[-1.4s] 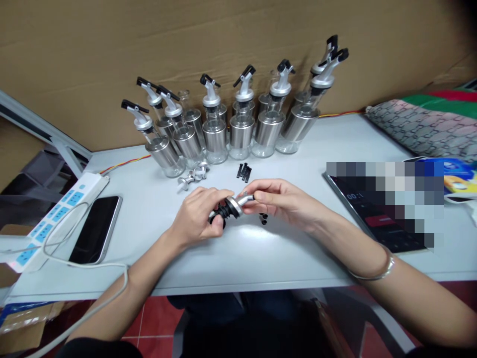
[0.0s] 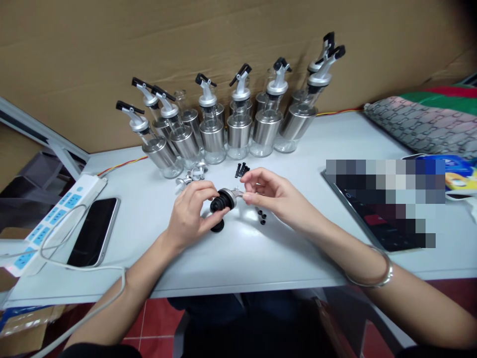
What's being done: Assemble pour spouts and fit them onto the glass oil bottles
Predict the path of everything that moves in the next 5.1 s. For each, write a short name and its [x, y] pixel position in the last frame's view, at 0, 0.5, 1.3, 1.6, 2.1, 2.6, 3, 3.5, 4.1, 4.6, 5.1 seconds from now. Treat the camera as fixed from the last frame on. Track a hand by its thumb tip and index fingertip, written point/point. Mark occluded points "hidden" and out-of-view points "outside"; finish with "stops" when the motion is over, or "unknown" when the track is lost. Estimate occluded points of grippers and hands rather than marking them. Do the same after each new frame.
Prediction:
silver pour spout with black stopper: [227, 199] [230, 208] [231, 207] [230, 205] [228, 208] [230, 210] [231, 214] [233, 217] [233, 204] [233, 205] [229, 202]
left hand: [226, 206]/[219, 199] [234, 215]/[225, 209] [232, 214]/[234, 203] [227, 213]/[232, 200] [225, 218]/[218, 219] [225, 220]/[220, 219] [226, 224]/[219, 225] [228, 226]/[217, 230] [232, 218]/[232, 204] [238, 223]/[238, 202] [230, 212]/[235, 205]
right hand: [241, 196]/[243, 185] [234, 213]/[232, 202] [235, 213]/[231, 202] [236, 214]/[230, 201] [238, 219]/[227, 203] [241, 220]/[231, 208] [243, 225]/[241, 216] [244, 227]/[242, 220] [235, 219]/[236, 206] [235, 215]/[244, 210] [239, 211]/[235, 209]

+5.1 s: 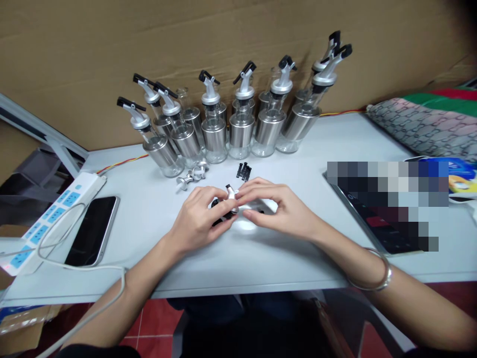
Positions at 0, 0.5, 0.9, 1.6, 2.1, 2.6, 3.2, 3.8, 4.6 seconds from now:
silver pour spout with black stopper: [231, 202] [220, 204] [218, 209] [226, 203] [229, 205] [227, 202] [227, 201] [228, 204] [227, 215]
black spout lever: hidden [248, 179] [250, 186] [254, 186] [247, 181] [241, 187] [241, 186] [240, 194] [240, 204]
left hand: [232, 212]/[238, 205] [219, 208]/[226, 206] [217, 215]/[232, 191] [222, 207]/[242, 181] [225, 209]/[239, 179] [223, 208]/[239, 178] [223, 208]/[238, 178] [223, 209]/[241, 186] [223, 222]/[240, 194]
right hand: [241, 211]/[237, 208] [246, 199]/[246, 192] [255, 196]/[250, 195] [262, 186]/[259, 186] [250, 186]/[256, 188] [242, 198]/[254, 199] [241, 197]/[250, 198] [238, 206]/[249, 205] [242, 209]/[244, 208]

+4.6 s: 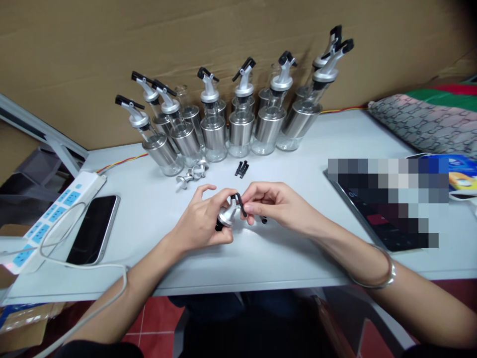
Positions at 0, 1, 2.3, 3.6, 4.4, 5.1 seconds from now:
silver pour spout with black stopper: [227, 214] [228, 219] [230, 223] [313, 100] outside [289, 167]
black spout lever: [239, 203] [238, 208] [243, 213] [317, 97] outside [294, 167]
glass oil bottle with steel sleeve: [264, 99] [264, 99] [264, 99] hidden [284, 47] [245, 192]
left hand: [223, 221]/[239, 193] [229, 226]/[243, 195] [231, 228]/[245, 196] [180, 164]/[151, 142] [191, 173]/[185, 153] [228, 215]/[222, 212]
right hand: [241, 208]/[243, 207] [240, 215]/[246, 212] [241, 221]/[237, 216] [286, 100]/[293, 105] outside [255, 159]/[258, 160]

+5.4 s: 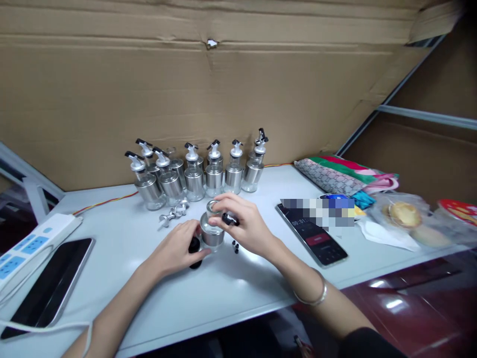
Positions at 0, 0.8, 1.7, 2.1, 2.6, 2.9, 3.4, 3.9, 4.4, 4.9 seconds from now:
silver pour spout with black stopper: [230, 219] [233, 204] [212, 208] [213, 207] [213, 209] [215, 208] [217, 211] [213, 205] [274, 162] [248, 166]
black spout lever: [233, 218] [243, 196] [221, 190] [221, 188] [216, 190] [216, 189] [215, 192] [214, 195] [283, 150] [251, 156]
glass oil bottle with steel sleeve: [212, 230] [216, 231] [213, 232] [213, 231] [214, 231] [214, 231] [215, 235] [210, 229] [248, 193] [240, 194]
right hand: [210, 221]/[212, 217] [239, 200]/[231, 194] [220, 195]/[214, 191] [218, 188]/[213, 192] [213, 191]/[209, 194] [212, 189]/[212, 195] [214, 188]/[210, 198] [202, 236]/[200, 197] [243, 180]/[256, 169] [234, 183]/[243, 169]

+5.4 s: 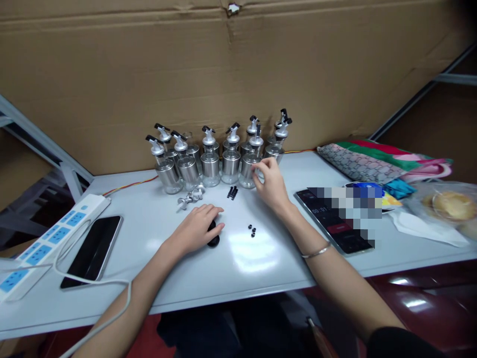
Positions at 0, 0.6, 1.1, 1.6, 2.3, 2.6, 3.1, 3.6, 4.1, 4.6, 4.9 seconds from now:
silver pour spout: hidden [183, 203] [193, 203] [205, 203] [227, 211] [230, 208] [234, 215] stops
small black spout cap: [250, 227] [250, 227] [250, 227] [250, 227] [250, 227] [250, 227] [250, 227] [250, 225] [243, 216] [239, 197] [240, 197]
left hand: [222, 224]/[224, 215] [219, 217]/[219, 215] [196, 205]/[198, 190] [208, 206]/[207, 204] [232, 221]/[233, 210] [231, 223]/[232, 210] [234, 229]/[236, 217] stops
right hand: [255, 174]/[250, 168] [254, 174]/[248, 172] [251, 176]/[244, 174] [239, 190]/[232, 187] [228, 210]/[225, 209] [234, 204]/[228, 204] [237, 210]/[236, 210] [247, 224]/[245, 228] [247, 214]/[245, 219] [238, 199]/[235, 194] [239, 199]/[238, 194]

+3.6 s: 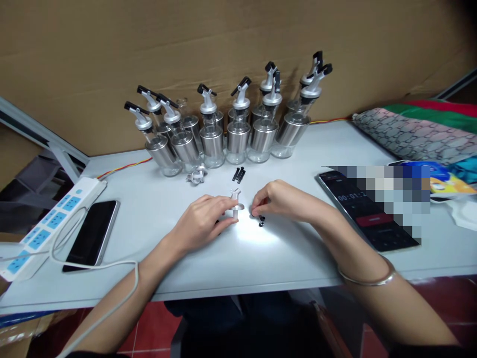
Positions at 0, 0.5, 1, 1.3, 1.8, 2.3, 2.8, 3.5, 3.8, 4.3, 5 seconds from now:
silver pour spout: [237, 202] [237, 202] [238, 201] [238, 203] [238, 200] [238, 202] [239, 204] [236, 196] [237, 195] [238, 195] [240, 184]
small black spout cap: [257, 214] [250, 203] [245, 183] [246, 184] [243, 185] [242, 186] [242, 185] [242, 185] [244, 184] hidden hidden
right hand: [254, 213]/[251, 217] [255, 201]/[252, 206] [243, 186]/[240, 180] [245, 186]/[244, 180] [243, 188]/[246, 175] [240, 190]/[249, 181] [239, 187]/[249, 192] [243, 184]/[245, 188] [243, 181]/[249, 190] [242, 180]/[249, 192] [251, 171]/[246, 176]

